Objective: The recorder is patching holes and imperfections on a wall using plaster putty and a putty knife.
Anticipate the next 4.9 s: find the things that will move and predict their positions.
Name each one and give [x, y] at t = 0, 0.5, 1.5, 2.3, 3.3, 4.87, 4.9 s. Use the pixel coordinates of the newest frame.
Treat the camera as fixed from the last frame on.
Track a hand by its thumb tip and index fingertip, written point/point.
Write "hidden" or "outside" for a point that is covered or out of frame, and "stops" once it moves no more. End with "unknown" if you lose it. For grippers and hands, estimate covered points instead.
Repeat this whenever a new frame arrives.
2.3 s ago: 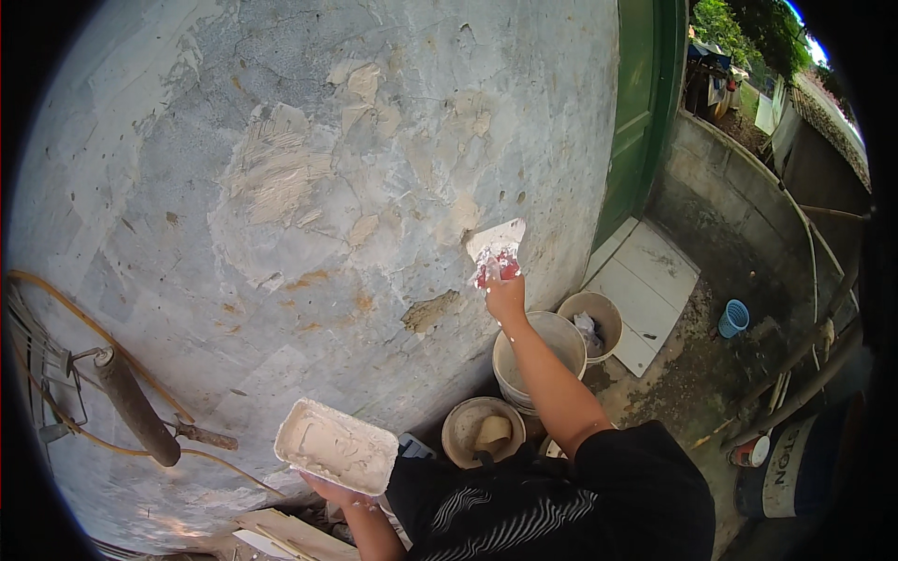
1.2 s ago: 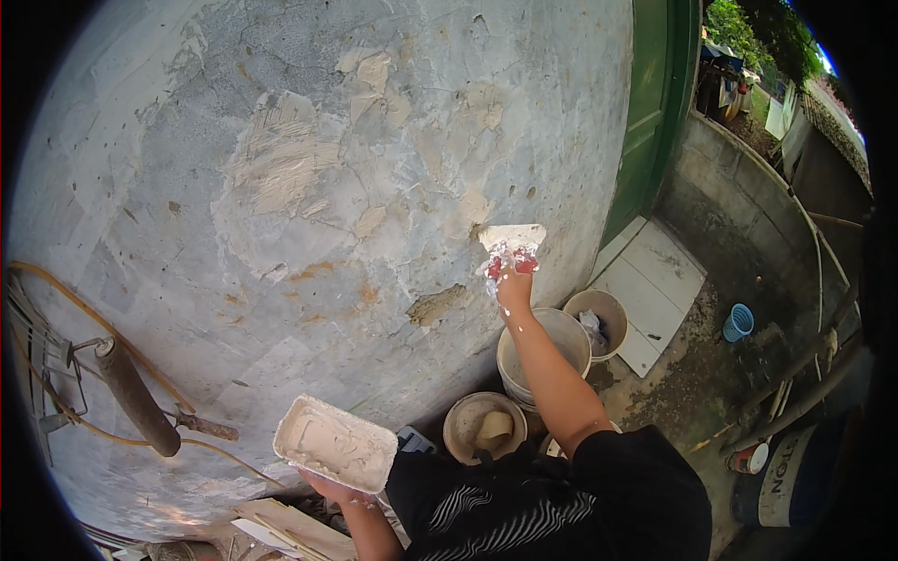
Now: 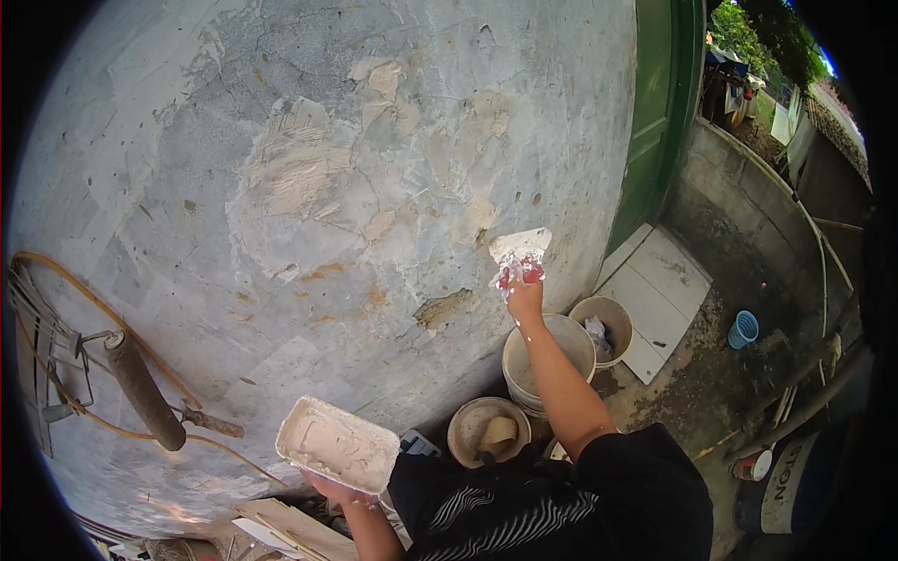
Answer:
putty knife with red handle: [521, 257] [510, 254] [532, 243] [523, 243] [505, 242] [531, 236] [520, 238]

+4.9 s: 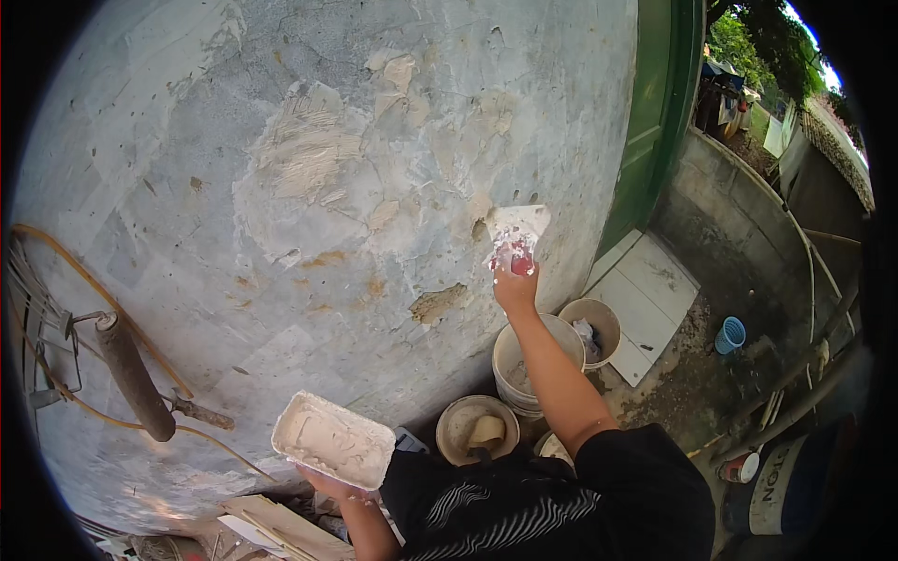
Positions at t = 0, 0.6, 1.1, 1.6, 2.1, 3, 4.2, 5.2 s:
putty knife with red handle: [516, 236] [508, 246] [527, 236] [505, 254] [514, 255] [517, 245] [516, 247] [508, 245]
right hand: [496, 253]/[497, 264] [488, 267]/[492, 270] [502, 259]/[505, 262] [493, 274]/[492, 276] [504, 264]/[498, 264] [508, 256]/[503, 256] [504, 264]/[503, 261] [498, 271]/[504, 273]

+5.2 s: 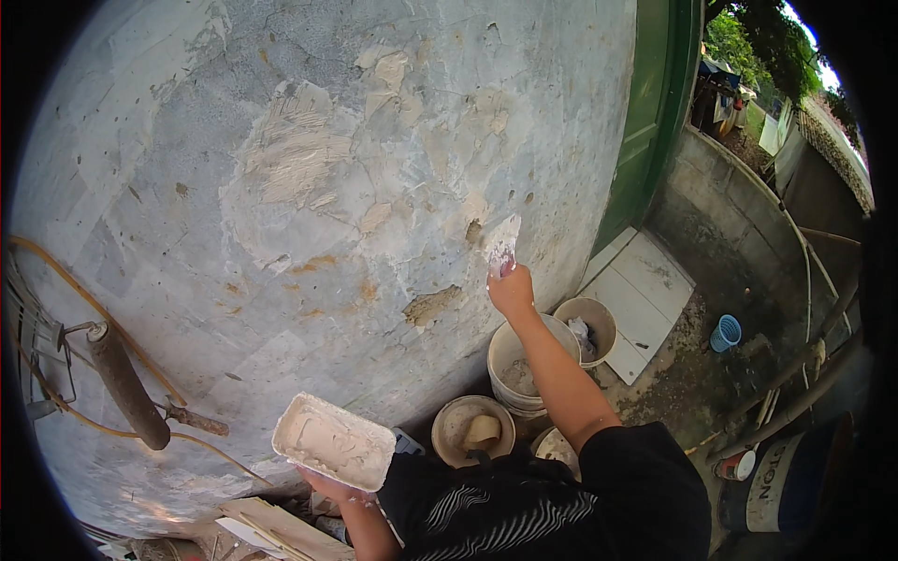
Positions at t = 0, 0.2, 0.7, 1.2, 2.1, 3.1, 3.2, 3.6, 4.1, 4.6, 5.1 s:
putty knife with red handle: [502, 245] [528, 246] [510, 249] [491, 270] [424, 376] [360, 444] [362, 439] [365, 437] [395, 394] [505, 272] [503, 240]
rectangular plastic tub of putty: [334, 443] [335, 444] [331, 450] [333, 445] [331, 433] [314, 454] [318, 450] [332, 436] [347, 435] [335, 441] [334, 442]
left hand: [293, 458]/[302, 423] [294, 462]/[302, 425] [292, 467]/[299, 432] [295, 463]/[302, 427] [290, 459]/[299, 415] [327, 467]/[278, 435] unknown
right hand: [492, 272]/[498, 274] [505, 271]/[507, 273] [494, 268]/[490, 265] [489, 287]/[487, 280] [433, 391]/[426, 384] [373, 445]/[363, 440] [375, 441]/[364, 433] [378, 434]/[368, 431] [413, 384]/[403, 385] [504, 280]/[501, 272] [492, 259]/[511, 244]

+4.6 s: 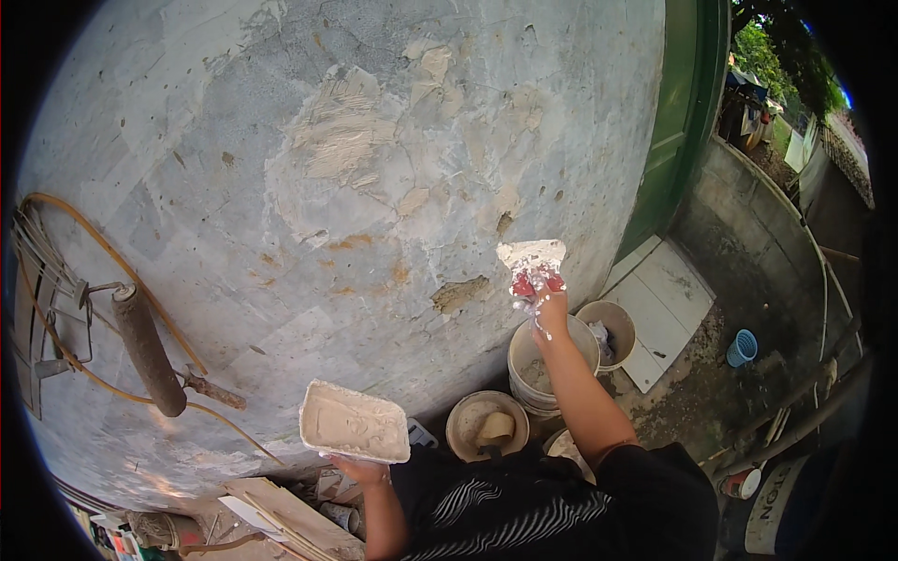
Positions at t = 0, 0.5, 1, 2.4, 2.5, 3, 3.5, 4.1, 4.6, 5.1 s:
putty knife with red handle: [533, 265] [532, 235] [475, 261] [520, 250] [524, 235] [493, 277] [470, 286] [458, 328] [445, 368] [414, 410]
left hand: [320, 459]/[325, 418] [315, 458]/[320, 420] [319, 461]/[325, 420] [323, 451]/[330, 414] [322, 455]/[328, 419] [322, 457]/[327, 418] [318, 464]/[322, 423] [319, 464]/[320, 424] [298, 473]/[300, 420] unknown
right hand: [531, 273]/[529, 266] [521, 252]/[539, 240] [476, 270]/[487, 255] [511, 269]/[514, 258] [512, 259]/[517, 246] [490, 300]/[493, 288] [474, 309]/[475, 293] [471, 342]/[468, 330] [462, 379]/[453, 367] [436, 429]/[425, 417]

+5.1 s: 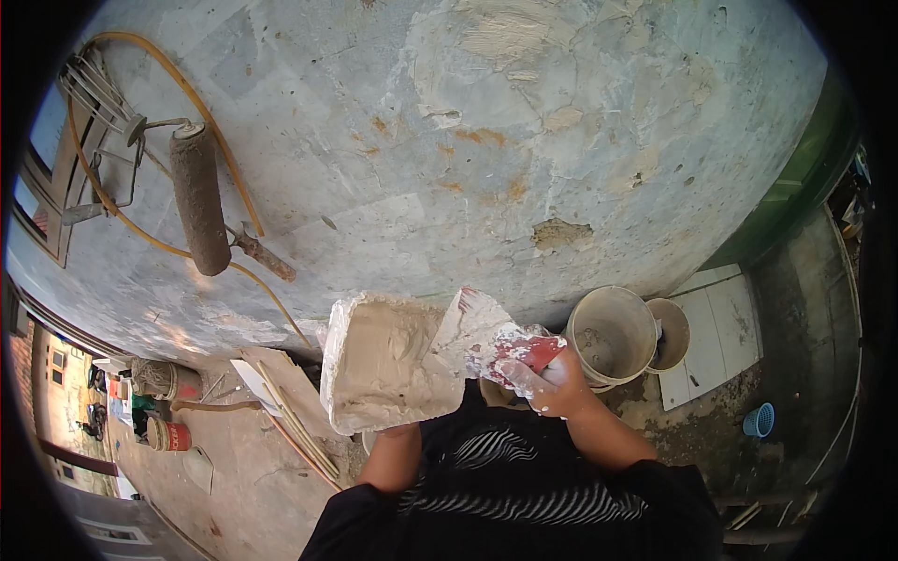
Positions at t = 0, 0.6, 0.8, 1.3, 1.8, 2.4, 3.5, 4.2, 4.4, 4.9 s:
putty knife with red handle: [487, 342] [468, 346] [465, 341] [483, 321] [505, 304] [497, 323] [649, 241] [663, 190] [664, 202] [652, 194]
rectangular plastic tub of putty: hidden hidden hidden [429, 308] [433, 305] [437, 302] [408, 307] [408, 312] stops
right hand: [503, 371]/[496, 354] [481, 365]/[471, 352] [482, 353]/[471, 338] [498, 327]/[488, 315] [526, 312]/[515, 299] [516, 320]/[503, 308] [653, 249]/[652, 240] [664, 186]/[662, 181] [671, 208]/[669, 202] [669, 185]/[667, 184]

